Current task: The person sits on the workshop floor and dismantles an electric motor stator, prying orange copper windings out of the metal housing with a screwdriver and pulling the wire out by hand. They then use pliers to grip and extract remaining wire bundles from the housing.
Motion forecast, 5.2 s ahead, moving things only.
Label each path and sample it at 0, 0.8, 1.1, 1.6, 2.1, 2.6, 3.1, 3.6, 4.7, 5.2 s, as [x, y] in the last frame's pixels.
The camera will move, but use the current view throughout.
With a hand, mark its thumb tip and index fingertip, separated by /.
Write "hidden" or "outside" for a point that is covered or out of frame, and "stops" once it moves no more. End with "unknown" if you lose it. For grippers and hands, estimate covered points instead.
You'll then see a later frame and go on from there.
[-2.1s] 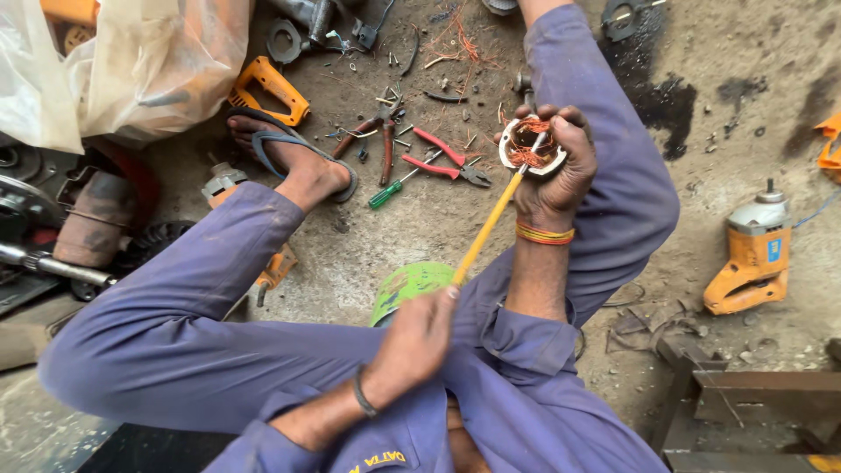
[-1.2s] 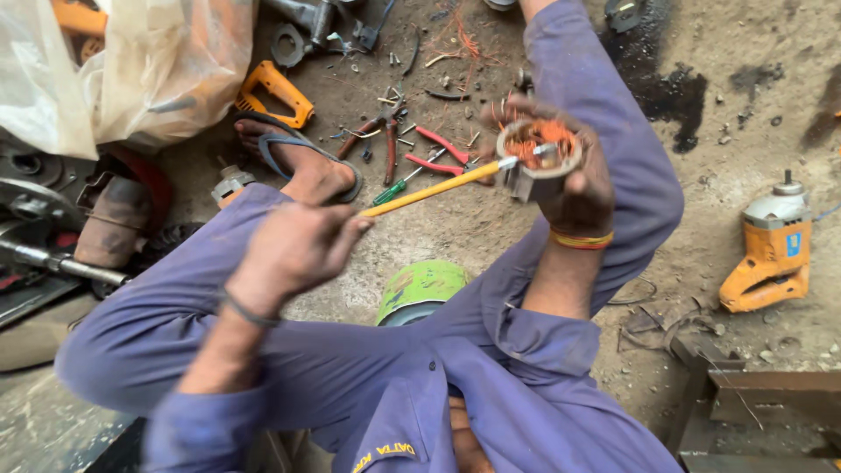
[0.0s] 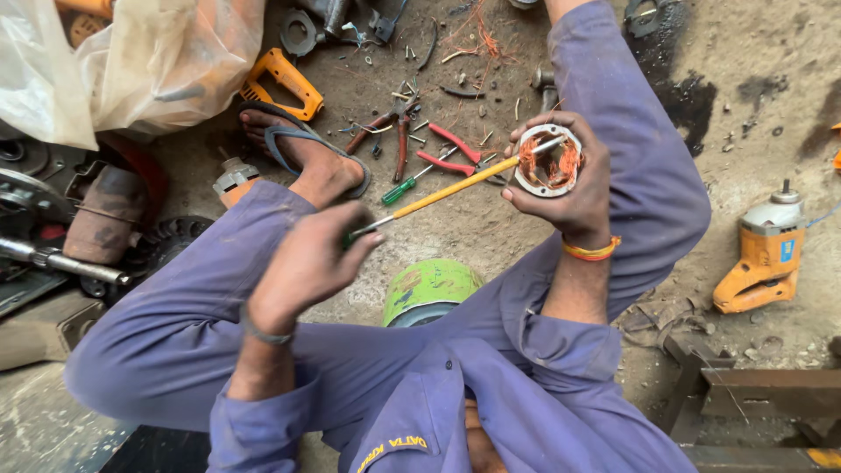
motor stator with copper windings: [548, 160] [569, 172] [576, 170] [587, 153] [565, 151] [557, 178] [550, 162] [577, 163] [582, 166] [609, 167]
long yellow-shafted screwdriver with green handle: [418, 205] [400, 231] [412, 224] [500, 202] [481, 209] [479, 204] [349, 141] [444, 251] [445, 258] [482, 278]
left hand: [384, 238]/[373, 227] [293, 278]/[295, 250] [312, 268]/[314, 241] [418, 261]/[408, 241] [438, 244]/[422, 268] [458, 225]/[443, 236] [463, 203]/[462, 224] [395, 307]/[397, 285] [404, 318]/[411, 295] [450, 307]/[439, 339]
right hand: [505, 192]/[531, 125] [585, 209]/[546, 140] [594, 209]/[552, 142] [601, 178]/[569, 121] [558, 186]/[546, 117] [563, 214]/[523, 152] [578, 178]/[539, 128] [567, 199]/[560, 126] [598, 190]/[554, 135] [633, 190]/[584, 132]

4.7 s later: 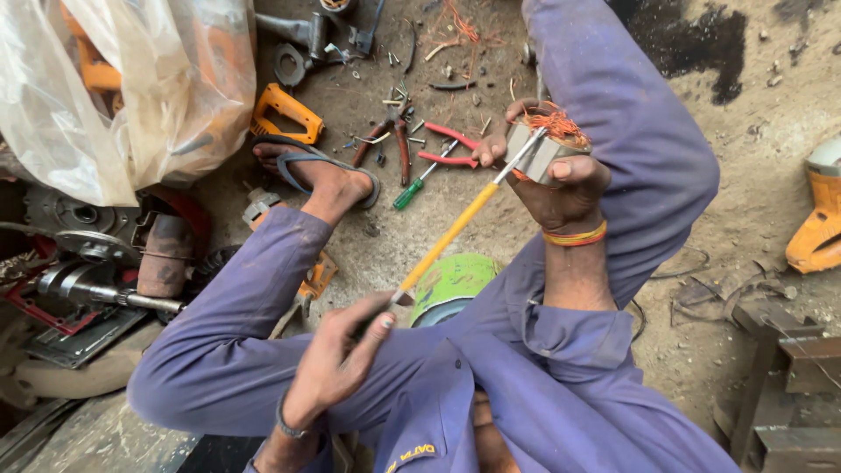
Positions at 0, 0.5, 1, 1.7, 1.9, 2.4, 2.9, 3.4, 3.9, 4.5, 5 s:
motor stator with copper windings: [545, 145] [571, 141] [507, 160] [478, 147] [469, 146] [513, 145] [533, 136] [471, 165] [504, 167] [499, 170] [534, 157]
long yellow-shafted screwdriver with green handle: [431, 258] [478, 272] [463, 239] [285, 203] outside [366, 226] [423, 251] [435, 250] [445, 233] [443, 234] [462, 253]
left hand: [396, 321]/[402, 298] [448, 304]/[443, 336] [439, 278]/[434, 322] [314, 233]/[294, 229] outside [368, 252]/[376, 253] [414, 264]/[404, 279] [431, 259]/[416, 287] [445, 236]/[437, 253] [445, 239]/[437, 256] [461, 262]/[447, 287]
right hand: [564, 167]/[513, 117] [602, 160]/[538, 110] [547, 170]/[488, 117] [457, 175]/[478, 130] [444, 177]/[464, 121] [571, 140]/[481, 90] [558, 142]/[511, 82] [479, 213]/[461, 92] [545, 139]/[509, 140] [536, 122]/[494, 133] [592, 113]/[545, 119]

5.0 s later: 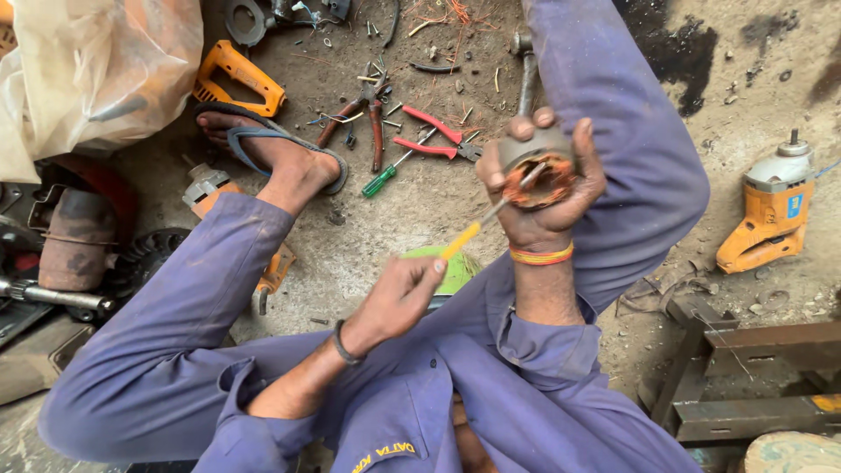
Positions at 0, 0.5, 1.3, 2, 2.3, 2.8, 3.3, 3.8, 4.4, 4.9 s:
motor stator with copper windings: [536, 167] [629, 146] [531, 126] [564, 146] [549, 136] [558, 134] [533, 143] [524, 143] [534, 96] [540, 67]
long yellow-shafted screwdriver with green handle: [444, 256] [385, 211] [417, 182] [436, 168] stops
pliers with worn brown-red handles: [364, 116] [364, 116] [364, 116] [354, 115] [360, 109] [388, 137] [424, 220] [450, 224] [472, 185] [501, 166]
left hand: [443, 267]/[426, 292] [392, 229]/[389, 209] [423, 187]/[419, 180] [382, 111]/[378, 104] [392, 141]/[366, 129] [392, 197]/[392, 200] [439, 309]/[420, 301] [440, 292]/[444, 262] [470, 245]/[464, 206] [509, 212]/[513, 149]
right hand: [600, 127]/[553, 128] [707, 170]/[650, 112] [575, 115]/[551, 78] [619, 123]/[556, 106] [613, 120]/[570, 85] [603, 139]/[584, 72] [578, 136]/[546, 88] [543, 124]/[540, 100] unknown

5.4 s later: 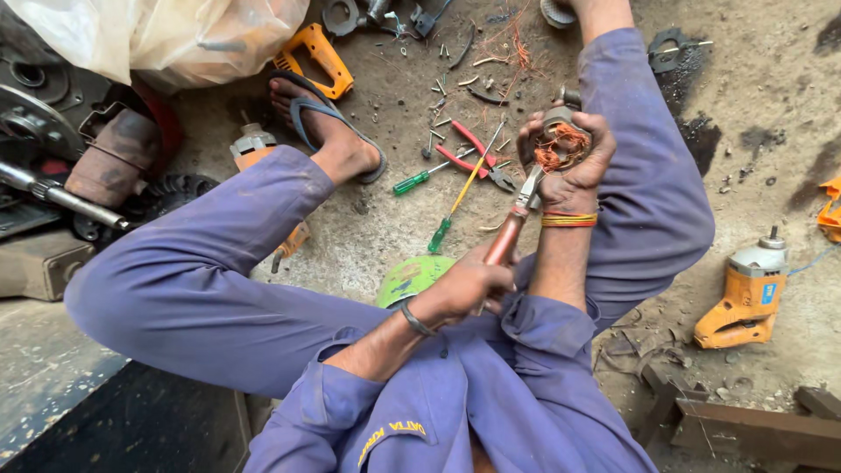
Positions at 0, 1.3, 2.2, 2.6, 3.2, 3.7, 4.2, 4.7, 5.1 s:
motor stator with copper windings: [559, 141] [606, 166] [545, 153] [622, 121] [594, 129] [591, 127] [575, 126] [537, 130] [555, 108]
pliers with worn brown-red handles: [515, 221] [520, 261] [498, 243] [414, 285] [502, 225] [529, 216] [526, 209] [503, 210] [495, 208]
left hand: [513, 289]/[520, 261] [507, 333]/[526, 285] [493, 314]/[502, 284] [417, 353]/[429, 308] [482, 299]/[495, 221] [520, 281]/[509, 244] [513, 265]/[506, 237] [493, 267]/[481, 221] [484, 286]/[505, 246]
right hand: [583, 115]/[563, 103] [647, 162]/[609, 114] [567, 125]/[533, 124] [670, 98]/[626, 80] [636, 111]/[594, 83] [650, 109]/[594, 81] [603, 100]/[580, 91] [558, 99]/[535, 102] [593, 103]/[554, 65]

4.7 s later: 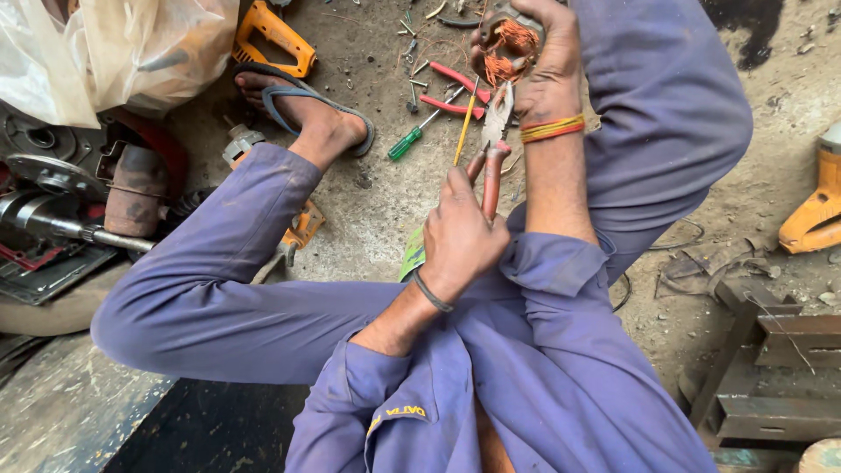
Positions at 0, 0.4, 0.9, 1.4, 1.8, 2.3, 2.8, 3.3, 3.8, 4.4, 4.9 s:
motor stator with copper windings: [510, 46] [498, 19] outside [548, 10] [541, 20] [524, 40] [523, 45] [517, 49] [518, 43] [509, 37] [510, 33]
pliers with worn brown-red handles: [490, 152] [469, 155] [443, 183] [512, 141] [505, 131] [501, 144] [490, 150] [480, 150] [483, 148] [471, 157] [480, 149]
left hand: [491, 217]/[468, 170] [470, 245]/[492, 194] [437, 271]/[444, 185] [502, 239]/[509, 143] [496, 219]/[491, 122] [485, 211]/[479, 152] [478, 204]/[467, 159] [486, 226]/[481, 170] [477, 206]/[471, 165] [473, 236]/[471, 147] [475, 222]/[472, 141]
right hand: outside/[500, 11] outside outside [612, 12]/outside [608, 15]/[504, 6] outside/[497, 4] [544, 11]/[511, 18] [517, 18]/[504, 27] [523, 8]/[511, 15] [547, 9]/outside [543, 12]/[474, 2]

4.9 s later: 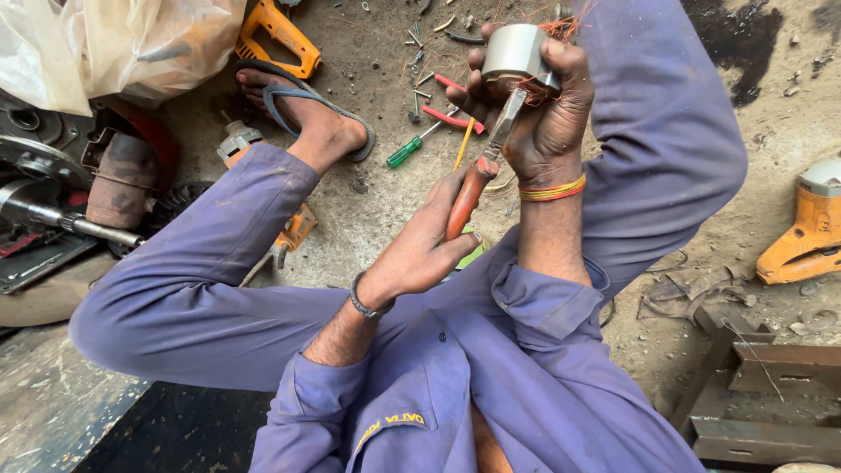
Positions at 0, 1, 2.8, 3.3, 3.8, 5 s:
motor stator with copper windings: [522, 60] [511, 72] hidden hidden outside [583, 14]
pliers with worn brown-red handles: [484, 169] [500, 177] [664, 38] [663, 28] [439, 137] [377, 98]
left hand: [474, 240]/[476, 161] [494, 237]/[476, 181] [607, 131]/[613, 90] [611, 133]/[638, 42] [446, 160]/[434, 120] [272, 144]/[261, 117]
right hand: [556, 45]/[489, 27] [522, 32]/[513, 34] unknown

